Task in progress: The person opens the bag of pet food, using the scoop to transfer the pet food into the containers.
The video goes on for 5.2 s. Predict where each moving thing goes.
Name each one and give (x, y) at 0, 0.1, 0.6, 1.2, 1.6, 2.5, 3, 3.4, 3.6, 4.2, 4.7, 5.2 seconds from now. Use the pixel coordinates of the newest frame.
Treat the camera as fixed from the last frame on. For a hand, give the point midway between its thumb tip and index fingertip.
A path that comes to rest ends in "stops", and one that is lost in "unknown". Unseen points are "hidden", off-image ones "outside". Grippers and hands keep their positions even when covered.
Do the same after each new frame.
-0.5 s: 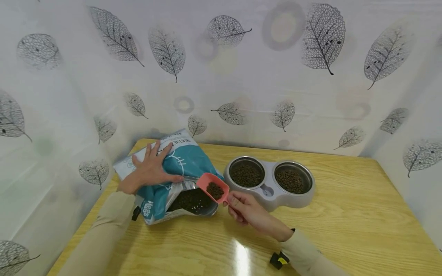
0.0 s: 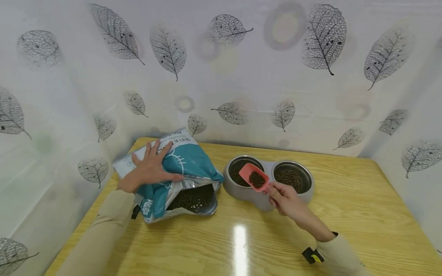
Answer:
pink plastic scoop: (256, 179) (265, 179) (300, 175) (303, 176) (300, 174) (243, 199) (225, 206) (214, 208) (210, 206) (201, 203) (205, 204) (206, 200)
right hand: (266, 193) (274, 192) (307, 187) (313, 190) (306, 188) (253, 209) (235, 215) (221, 214) (218, 212) (207, 211) (212, 213) (217, 210)

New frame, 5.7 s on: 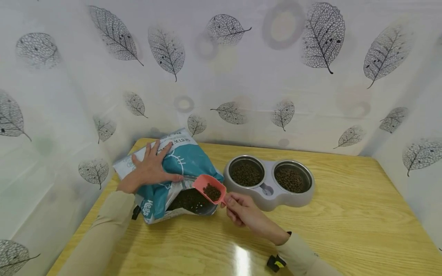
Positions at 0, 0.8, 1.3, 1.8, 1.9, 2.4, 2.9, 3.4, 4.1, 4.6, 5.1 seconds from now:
pink plastic scoop: (212, 190) (273, 177) (303, 175) (298, 176) (300, 175) (308, 174) (272, 180) (226, 203) (208, 206) (201, 204) (206, 201)
right hand: (225, 203) (282, 189) (310, 186) (306, 191) (307, 191) (317, 189) (282, 192) (238, 212) (213, 212) (207, 212) (216, 211)

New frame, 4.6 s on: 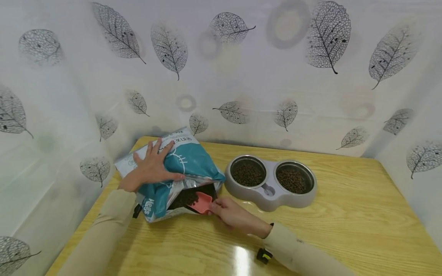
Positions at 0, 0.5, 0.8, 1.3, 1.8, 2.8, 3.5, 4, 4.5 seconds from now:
pink plastic scoop: (202, 204) (208, 201) (210, 204) (205, 203) (209, 193) (281, 175) (306, 179) (304, 177) (307, 175)
right hand: (209, 211) (218, 211) (217, 211) (213, 211) (221, 205) (287, 186) (312, 187) (310, 190) (315, 190)

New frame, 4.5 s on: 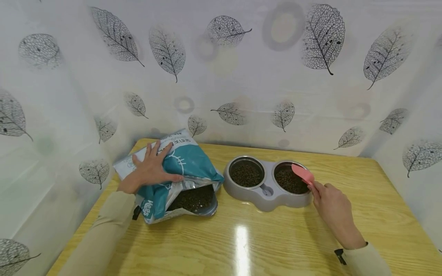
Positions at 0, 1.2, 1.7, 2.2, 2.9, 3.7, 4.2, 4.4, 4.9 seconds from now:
pink plastic scoop: (305, 175) (334, 191) stops
teal and white pet food bag: (171, 176) (171, 173) (171, 174) (171, 173) (170, 169) (158, 162) stops
left hand: (175, 159) (176, 206) (171, 217) (172, 217) (154, 214) (102, 137) (114, 139) stops
right hand: (313, 190) (341, 210) unknown

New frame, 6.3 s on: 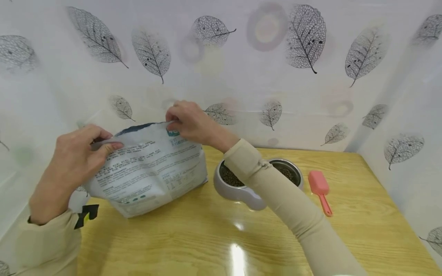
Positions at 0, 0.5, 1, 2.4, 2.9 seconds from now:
teal and white pet food bag: (147, 170) (148, 171) (148, 171) (151, 165) (147, 156)
left hand: (115, 144) (122, 142) (129, 140) (122, 137) (115, 128)
right hand: (167, 127) (161, 130) (154, 131) (171, 130) (172, 115)

